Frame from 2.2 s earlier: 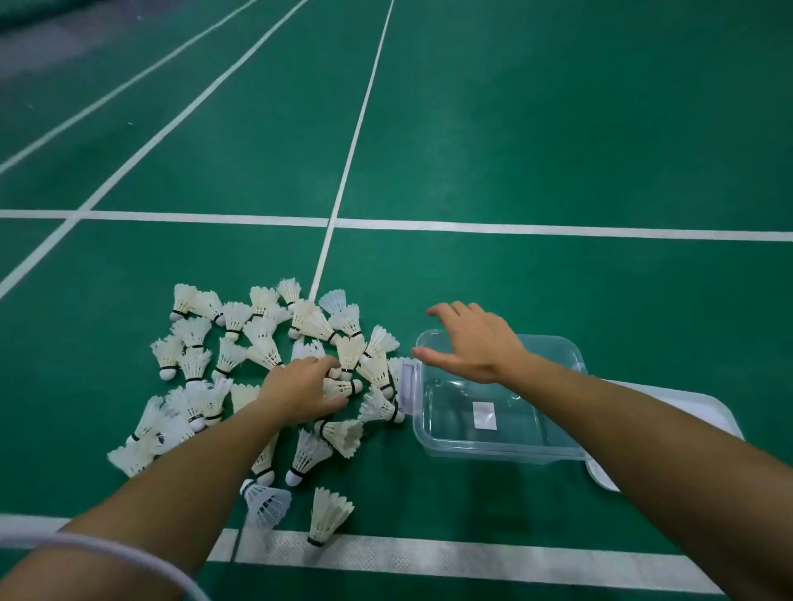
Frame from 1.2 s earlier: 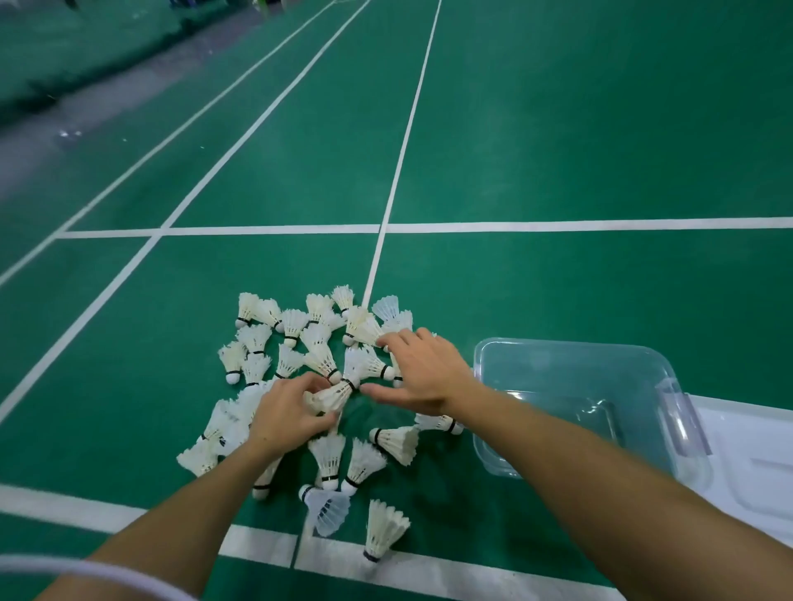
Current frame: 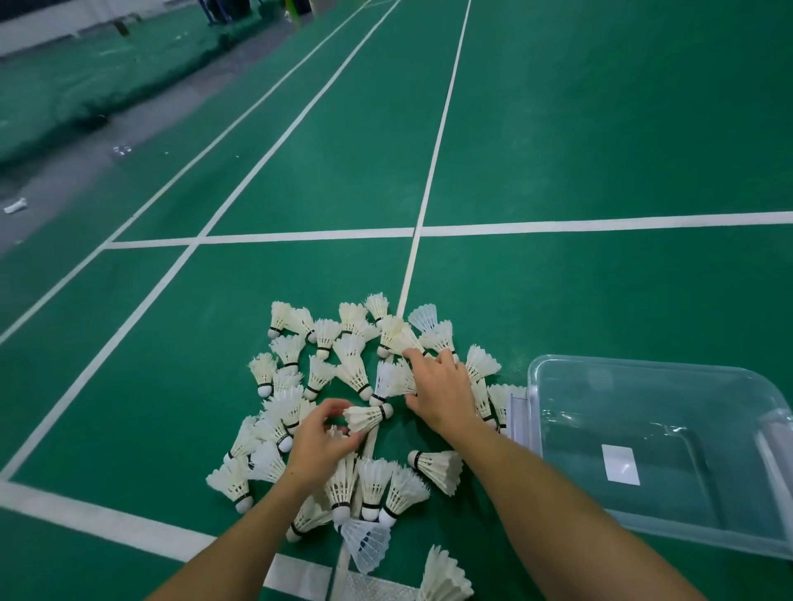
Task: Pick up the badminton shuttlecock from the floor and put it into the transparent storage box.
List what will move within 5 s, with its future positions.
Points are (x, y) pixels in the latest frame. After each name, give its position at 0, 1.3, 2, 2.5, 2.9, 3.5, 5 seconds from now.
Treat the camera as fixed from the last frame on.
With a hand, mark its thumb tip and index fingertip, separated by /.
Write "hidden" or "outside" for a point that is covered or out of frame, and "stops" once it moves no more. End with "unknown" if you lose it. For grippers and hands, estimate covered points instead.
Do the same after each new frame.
white feather shuttlecock: (367, 418) (584, 389) (542, 402) (567, 405) (652, 411) (640, 454) (613, 488)
white feather shuttlecock: (393, 379) (671, 410) (577, 483) stops
white feather shuttlecock: (335, 432) (516, 384) (478, 393) (499, 390) (585, 394) (562, 389) (612, 447)
left hand: (365, 435)/(356, 411) (568, 412)/(548, 359) (523, 423)/(512, 373) (548, 424)/(540, 374) (645, 435)/(620, 364) (627, 426)/(596, 366) (694, 452)/(635, 292)
right hand: (411, 393)/(409, 353) (651, 439)/(672, 380) (582, 503)/(578, 461) (598, 470)/(588, 411) (628, 438)/(616, 350) (654, 485)/(637, 426) (626, 452)/(606, 365)

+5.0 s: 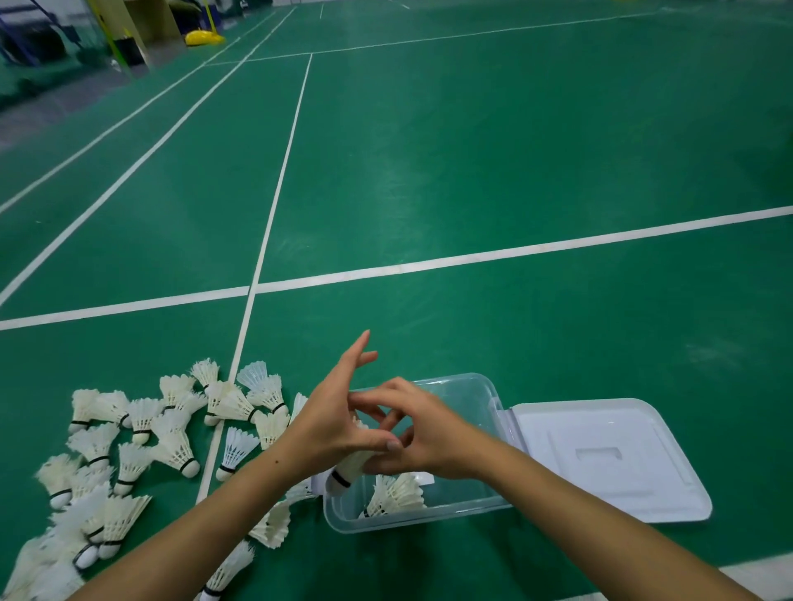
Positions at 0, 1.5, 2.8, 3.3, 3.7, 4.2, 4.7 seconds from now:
white feather shuttlecock: (349, 466) (419, 486) (427, 488) stops
white feather shuttlecock: (230, 566) (230, 566) (230, 566) (215, 572) (219, 567) (198, 461) (456, 395)
white feather shuttlecock: (194, 570) (194, 570) (194, 570) (194, 570) (192, 561) (145, 442) (378, 419)
white feather shuttlecock: (154, 585) (154, 585) (154, 585) (155, 579) (168, 575) (108, 482) (341, 440)
left hand: (406, 452)/(372, 335) (315, 414)/(319, 401) (131, 522)/(123, 495) (181, 587)/(177, 540) (200, 562)/(194, 544) (135, 458)/(135, 455) (384, 432)/(367, 421)
right hand: (369, 465)/(347, 399) (429, 506)/(419, 463) (164, 460)/(190, 416) (197, 594)/(195, 535) (202, 578)/(199, 529) (199, 457)/(195, 389) (471, 397)/(464, 350)

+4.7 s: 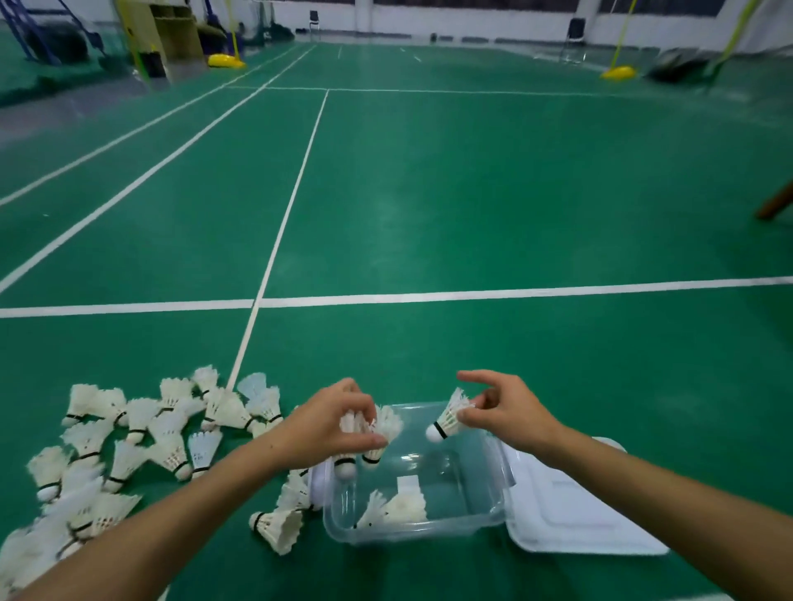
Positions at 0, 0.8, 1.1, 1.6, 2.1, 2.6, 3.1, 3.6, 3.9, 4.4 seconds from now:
white feather shuttlecock: (450, 416) (451, 450) (450, 456) (422, 487) (421, 500) (430, 507) (436, 503) stops
white feather shuttlecock: (382, 430) (414, 500) (412, 497) (401, 503) (401, 499) (414, 492) (447, 432) (449, 444) (443, 450) (466, 454)
white feather shuttlecock: (347, 446) (376, 507) (372, 504) (366, 507) (367, 510) (373, 504) (410, 471) (396, 482) (390, 491) (383, 505)
left hand: (388, 442)/(371, 431) (419, 511)/(408, 495) (418, 508)/(411, 492) (415, 509)/(408, 493) (413, 509)/(410, 494) (424, 499)/(411, 484) (461, 462)/(449, 422) (445, 472)/(443, 423) (441, 472)/(431, 445) (435, 509)/(442, 467)
right hand: (464, 418)/(460, 377) (458, 443)/(454, 405) (455, 449)/(452, 414) (428, 489)/(427, 450) (432, 521)/(421, 477) (442, 513)/(427, 458) (443, 449)/(454, 419) (456, 459)/(457, 432) (456, 443)/(454, 424) (472, 466)/(474, 428)

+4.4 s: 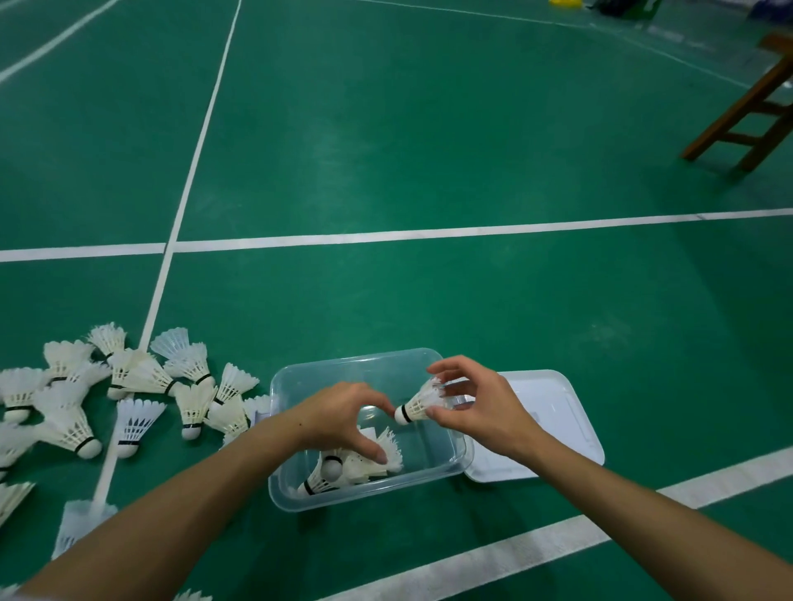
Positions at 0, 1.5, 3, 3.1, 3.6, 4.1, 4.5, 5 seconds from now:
white feather shuttlecock: (421, 403) (391, 451) (411, 447) (411, 447) (411, 447) (411, 447) (404, 450) (389, 440)
white feather shuttlecock: (332, 463) (323, 477) (366, 407) (375, 403) (405, 368) (438, 378) (439, 380) (429, 402)
left hand: (389, 459)/(396, 414) (378, 470)/(401, 427) (408, 344)/(403, 327) (409, 355)/(401, 331) (387, 372)/(387, 360) (414, 458)/(418, 422) (399, 474)/(414, 441) (383, 461)/(393, 415)
right hand: (428, 413)/(429, 373) (404, 464)/(394, 415) (381, 401)/(378, 362) (388, 404)/(384, 357) (411, 386)/(409, 346) (447, 396)/(446, 363) (447, 401)/(446, 366) (438, 422)/(434, 372)

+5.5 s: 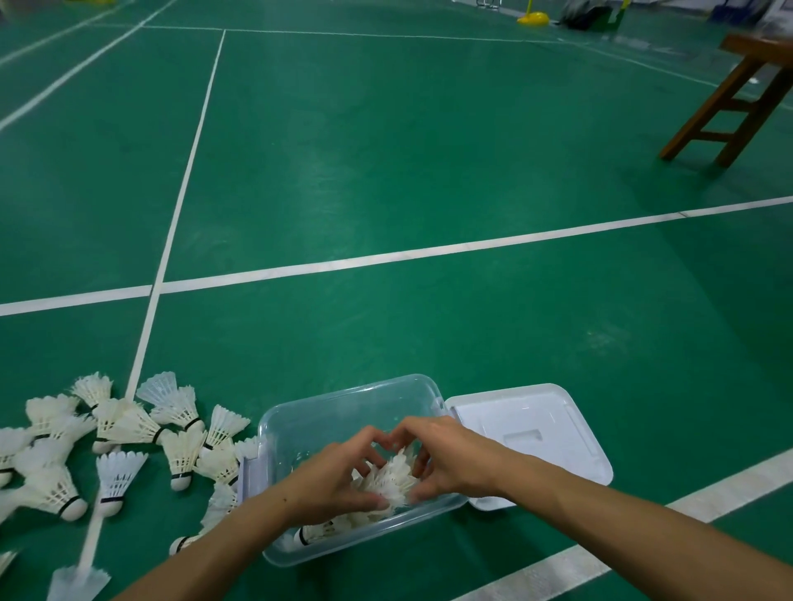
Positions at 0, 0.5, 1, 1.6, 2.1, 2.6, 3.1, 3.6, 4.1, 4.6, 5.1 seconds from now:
white feather shuttlecock: (375, 487) (378, 484) hidden hidden (403, 485) stops
white feather shuttlecock: (396, 477) (396, 478) (416, 484) (420, 481) stops
bluish-white nylon shuttlecock: (77, 586) (77, 586) (77, 586) (77, 586) (77, 586) (77, 586) (77, 586) (87, 565) (77, 546) (286, 406) (323, 411)
bluish-white nylon shuttlecock: (116, 478) (116, 478) (116, 478) (116, 478) (116, 478) (116, 478) (116, 478) (110, 479) (129, 456) (323, 373) (341, 399)
white feather shuttlecock: hidden hidden hidden hidden outside outside outside outside outside (203, 465) (262, 445)
left hand: (391, 503)/(393, 451) (392, 496)/(409, 441) (406, 499)/(423, 460) (418, 506)/(422, 453) (286, 465)/(281, 409) outside outside (58, 580)/(30, 588) (40, 583)/(15, 573) (265, 439)/(264, 404) (306, 438)/(307, 412)
right hand: (414, 496)/(394, 443) (409, 500)/(393, 442) (411, 443)/(409, 399) (412, 413)/(408, 381) (371, 433)/(361, 397) (113, 574)/(108, 517) (36, 571)/(47, 523) (101, 477)/(102, 434) (134, 454)/(107, 419) (326, 391)/(323, 333) (339, 423)/(326, 367)

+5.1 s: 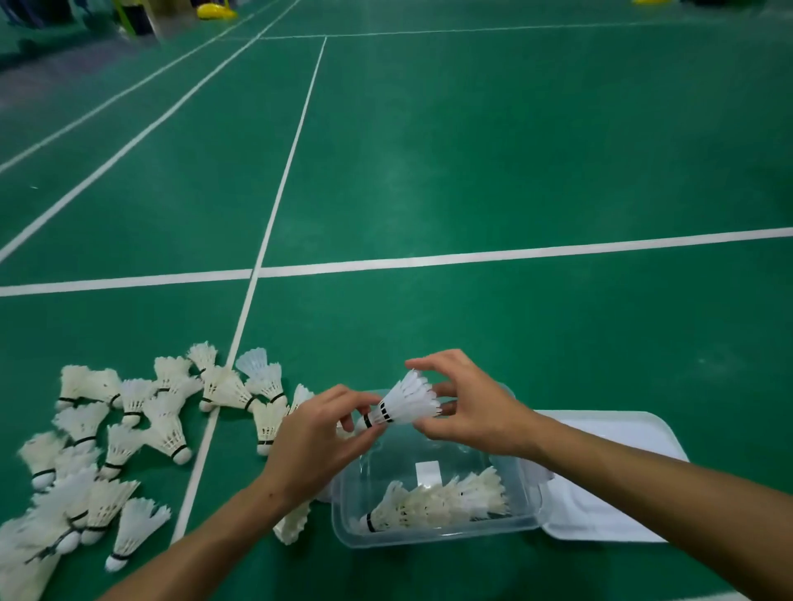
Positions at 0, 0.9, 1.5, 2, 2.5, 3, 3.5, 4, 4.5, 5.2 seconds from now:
bluish-white nylon shuttlecock: (396, 404) (401, 427) (386, 469) (386, 466) (397, 469) (413, 475) (414, 441) (414, 448) stops
bluish-white nylon shuttlecock: (416, 395) (425, 420) (406, 462) (409, 458) hidden hidden hidden hidden hidden hidden
white feather shuttlecock: (346, 429) (327, 432) (315, 434) (314, 442) (376, 431) (436, 420) (460, 433) (449, 438) (427, 444) (424, 447)
left hand: (383, 428)/(385, 404) (389, 443)/(390, 414) (351, 435)/(348, 407) (356, 450)/(355, 410) (452, 491)/(426, 354) (450, 459)/(431, 363) (442, 462)/(443, 409) (415, 454)/(433, 415) (415, 458)/(434, 416) (416, 452)/(427, 423)
right hand: (415, 419)/(406, 362) (419, 444)/(411, 411) (404, 482)/(393, 447) (403, 480)/(399, 435) (402, 450)/(391, 442) (455, 409)/(455, 417) (474, 432)/(474, 438) (461, 434)/(459, 439) (437, 440)/(437, 442) (431, 454)/(432, 440)

